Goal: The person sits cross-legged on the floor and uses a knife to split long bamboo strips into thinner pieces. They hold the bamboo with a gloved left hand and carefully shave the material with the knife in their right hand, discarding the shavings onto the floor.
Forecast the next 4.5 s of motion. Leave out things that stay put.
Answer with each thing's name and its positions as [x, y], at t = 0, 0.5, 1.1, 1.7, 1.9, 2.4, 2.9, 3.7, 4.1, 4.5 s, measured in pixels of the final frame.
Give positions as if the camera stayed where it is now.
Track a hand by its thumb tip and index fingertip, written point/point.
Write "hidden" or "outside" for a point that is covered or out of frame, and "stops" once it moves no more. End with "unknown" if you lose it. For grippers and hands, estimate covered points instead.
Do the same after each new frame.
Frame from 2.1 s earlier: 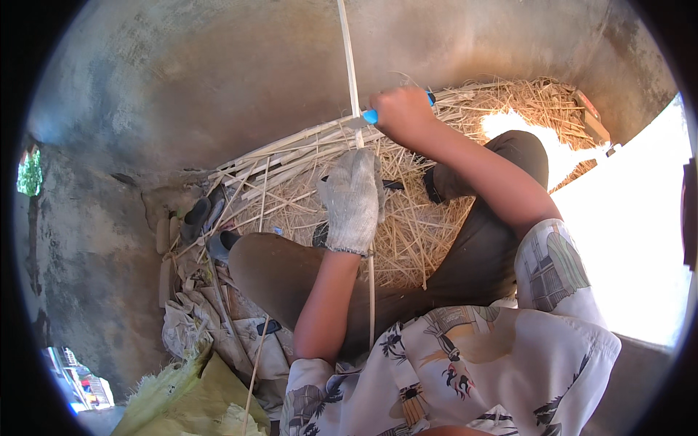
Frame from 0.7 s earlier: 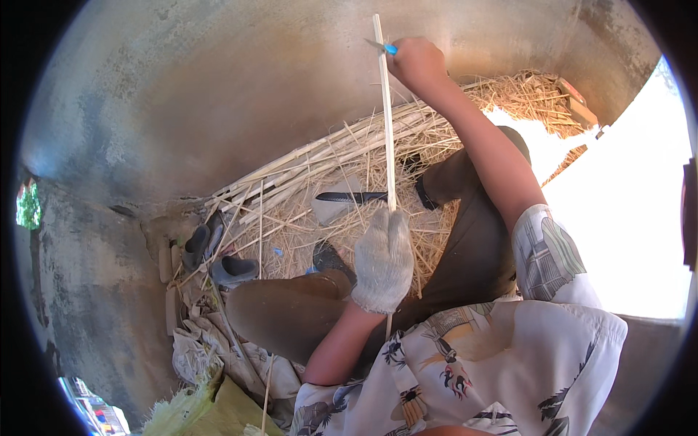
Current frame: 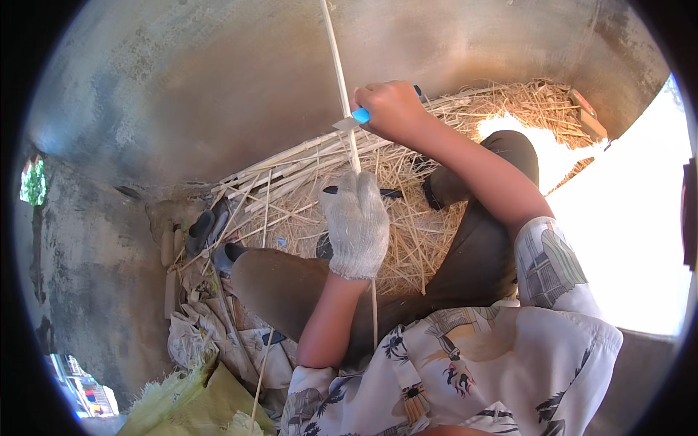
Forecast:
blue utility knife: [369, 113] [383, 87] [357, 103] [362, 131] [366, 120] [409, 56] [392, 53] [377, 125] [372, 116] [355, 153]
long bamboo strip: [357, 167] [377, 189] [347, 171] [351, 172] [352, 167] [402, 198] [386, 180] [361, 165] [341, 164] [334, 166]
left hand: [372, 187]/[369, 185] [391, 213]/[386, 211] [363, 191]/[359, 186] [364, 193]/[361, 183] [362, 185]/[359, 176] [412, 226]/[405, 225] [397, 198]/[387, 197] [368, 174]/[369, 182] [347, 169]/[356, 184] [344, 177]/[334, 179]
right hand: [358, 119]/[362, 112] [376, 93]/[387, 93] [355, 104]/[362, 102] [356, 135]/[362, 132] [360, 123]/[361, 118] [403, 62]/[412, 66] [391, 63]/[400, 68] [369, 127]/[375, 122] [359, 115]/[371, 122] [363, 152]/[366, 150]

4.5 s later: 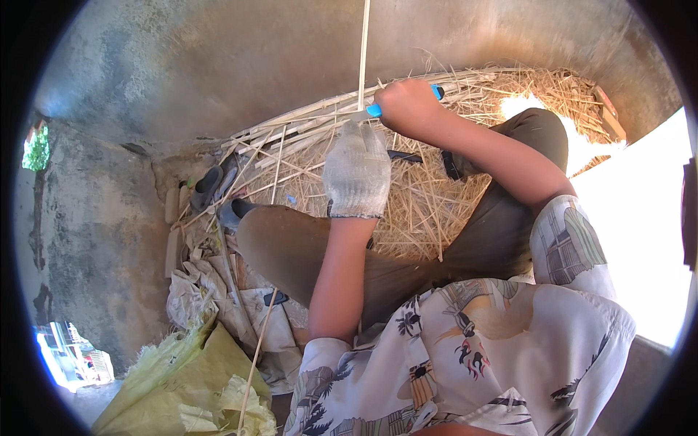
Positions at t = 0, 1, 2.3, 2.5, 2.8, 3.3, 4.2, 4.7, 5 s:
blue utility knife: [382, 109] [461, 55] [430, 37] [402, 82] [378, 109] outside [433, 26] [486, 17] [398, 81]
long bamboo strip: [361, 118] [416, 158] [396, 134] [381, 130] [360, 129] [426, 131] [420, 134] [435, 129] [383, 107]
left hand: [372, 129]/[359, 132] [420, 179]/[410, 175] [392, 138]/[407, 152] [377, 132]/[389, 146] [351, 122]/[364, 139] [419, 148]/[426, 171] [416, 152]/[423, 179] [427, 157]/[443, 183] [378, 108]/[398, 133]
right hand: [390, 109]/[393, 108] [458, 55]/[457, 56] [415, 42]/[422, 44] [391, 85]/[395, 80] [375, 110]/[374, 104] outside/[454, 0] [430, 24]/[436, 32] [462, 16]/[470, 31] [383, 81]/[395, 78]

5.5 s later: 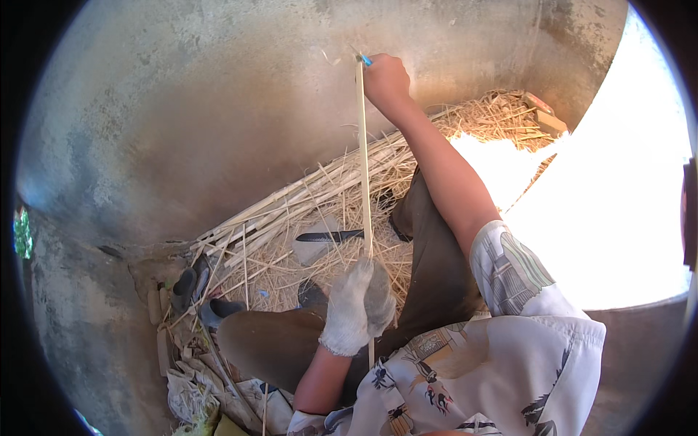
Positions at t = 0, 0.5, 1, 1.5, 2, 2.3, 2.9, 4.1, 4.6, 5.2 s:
blue utility knife: [368, 61] [351, 107] [302, 181] [338, 77] [311, 175] [304, 157] [312, 209] [370, 87] [326, 160] [357, 71]
long bamboo strip: [366, 223] [334, 224] [293, 222] [343, 240] [301, 224] [304, 222] [302, 238] [366, 236] [324, 231] [362, 236]
left hand: [364, 257]/[377, 278] [326, 240]/[347, 254] [278, 220]/[297, 247] [342, 264]/[351, 283] [300, 231]/[313, 244] [306, 228]/[318, 245] [300, 246]/[312, 261] [365, 254]/[378, 266] [320, 237]/[338, 247] [355, 257]/[373, 277]
right hand: [359, 69]/[366, 79] [335, 119]/[346, 128] [291, 176]/[289, 169] [344, 85]/[347, 88] [310, 180]/[313, 174] [305, 161]/[309, 158] [315, 209]/[316, 205] [358, 94]/[364, 100] [319, 164]/[320, 157] [357, 83]/[365, 88]

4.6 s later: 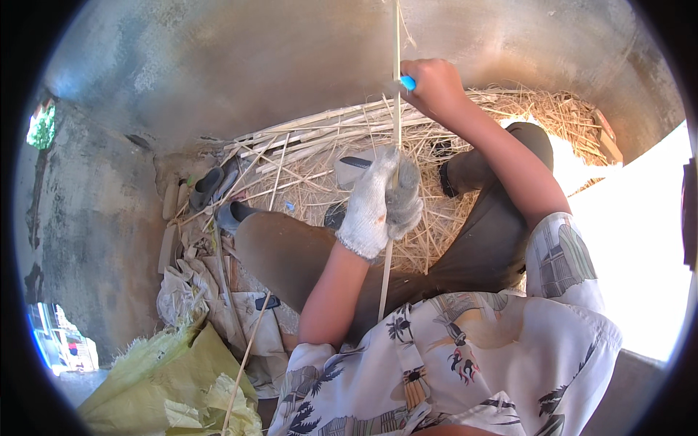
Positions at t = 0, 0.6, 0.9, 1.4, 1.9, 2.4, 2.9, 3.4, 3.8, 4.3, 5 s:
blue utility knife: [409, 83] [458, 16] [422, 59] [390, 105] [455, 36] [399, 106] [398, 76] [468, 39] [394, 125] [428, 39] [437, 45]
long bamboo strip: [397, 145] [435, 163] [408, 151] [379, 145] [431, 172] [384, 143] [381, 152] [452, 173] [385, 138] [417, 170] [417, 165]
left hand: [391, 150]/[406, 166] [420, 181]/[433, 207] [392, 151]/[414, 179] [382, 152]/[392, 161] [432, 195]/[437, 203] [392, 153]/[398, 172] [391, 160]/[386, 172] [451, 201]/[450, 209] [388, 140]/[398, 159] [431, 195]/[420, 199] [418, 195]/[419, 187]
right hand: [402, 84]/[403, 78] [456, 26]/[461, 34] [418, 61]/[424, 66] [396, 110]/[399, 112] [452, 43]/[458, 46] [401, 111]/[406, 111] [404, 78]/[404, 81] [459, 45]/[464, 54] [389, 123]/[396, 118] [428, 48]/[435, 52] [435, 48]/[435, 51]

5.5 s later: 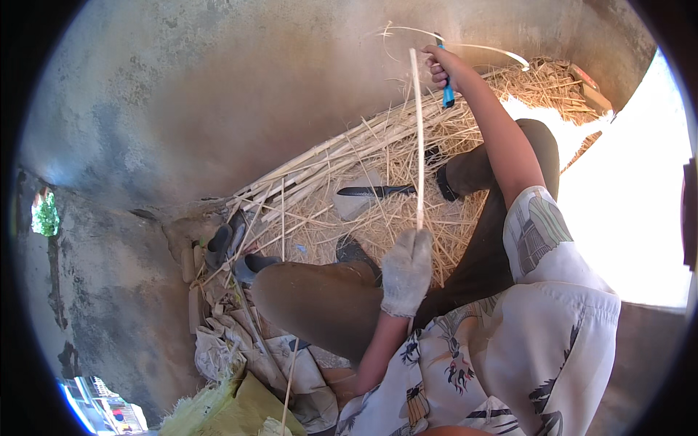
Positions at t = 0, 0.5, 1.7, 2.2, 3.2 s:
blue utility knife: [445, 78] [436, 65] [423, 78] [416, 67] [363, 54]
long bamboo strip: [420, 207] [425, 206] [412, 217] [419, 221] [350, 148]
left hand: [428, 238]/[427, 245] [429, 235]/[428, 243] [419, 235]/[410, 241] [425, 236]/[416, 241] [356, 144]/[371, 149]
right hand: [422, 46]/[420, 64] [410, 45]/[404, 52] [416, 94]/[409, 89] [417, 69]/[415, 69] [322, 35]/[315, 45]

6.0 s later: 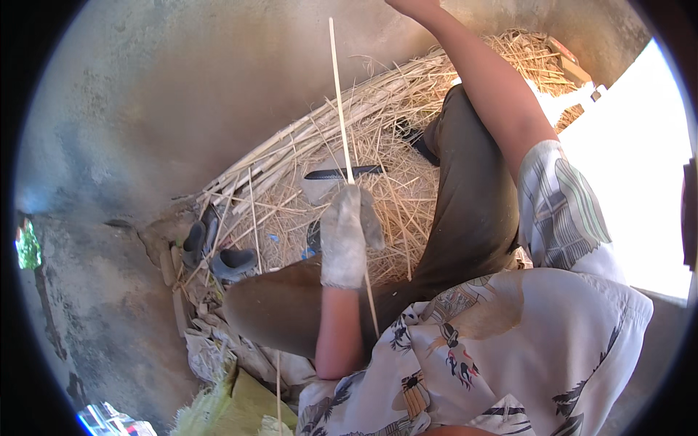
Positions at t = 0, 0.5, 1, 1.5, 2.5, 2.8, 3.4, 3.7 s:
blue utility knife: hidden [306, 98] [304, 71] [319, 60] [310, 56] [307, 55] [288, 110] [290, 71]
long bamboo strip: [350, 178] [289, 142] [303, 145] [327, 179] [367, 169] [319, 162] [280, 147] [296, 163]
left hand: [348, 185]/[370, 201] [289, 136]/[300, 138] [309, 151]/[317, 154] [331, 189]/[347, 200] [376, 191]/[380, 200] [327, 170]/[352, 178] [282, 148]/[300, 161] [302, 166]/[324, 183]
right hand: outside [311, 106]/[316, 106] [304, 77]/[309, 77] [321, 65]/[330, 65] outside [302, 64]/[314, 59] [292, 106]/[296, 105] [291, 71]/[295, 71]

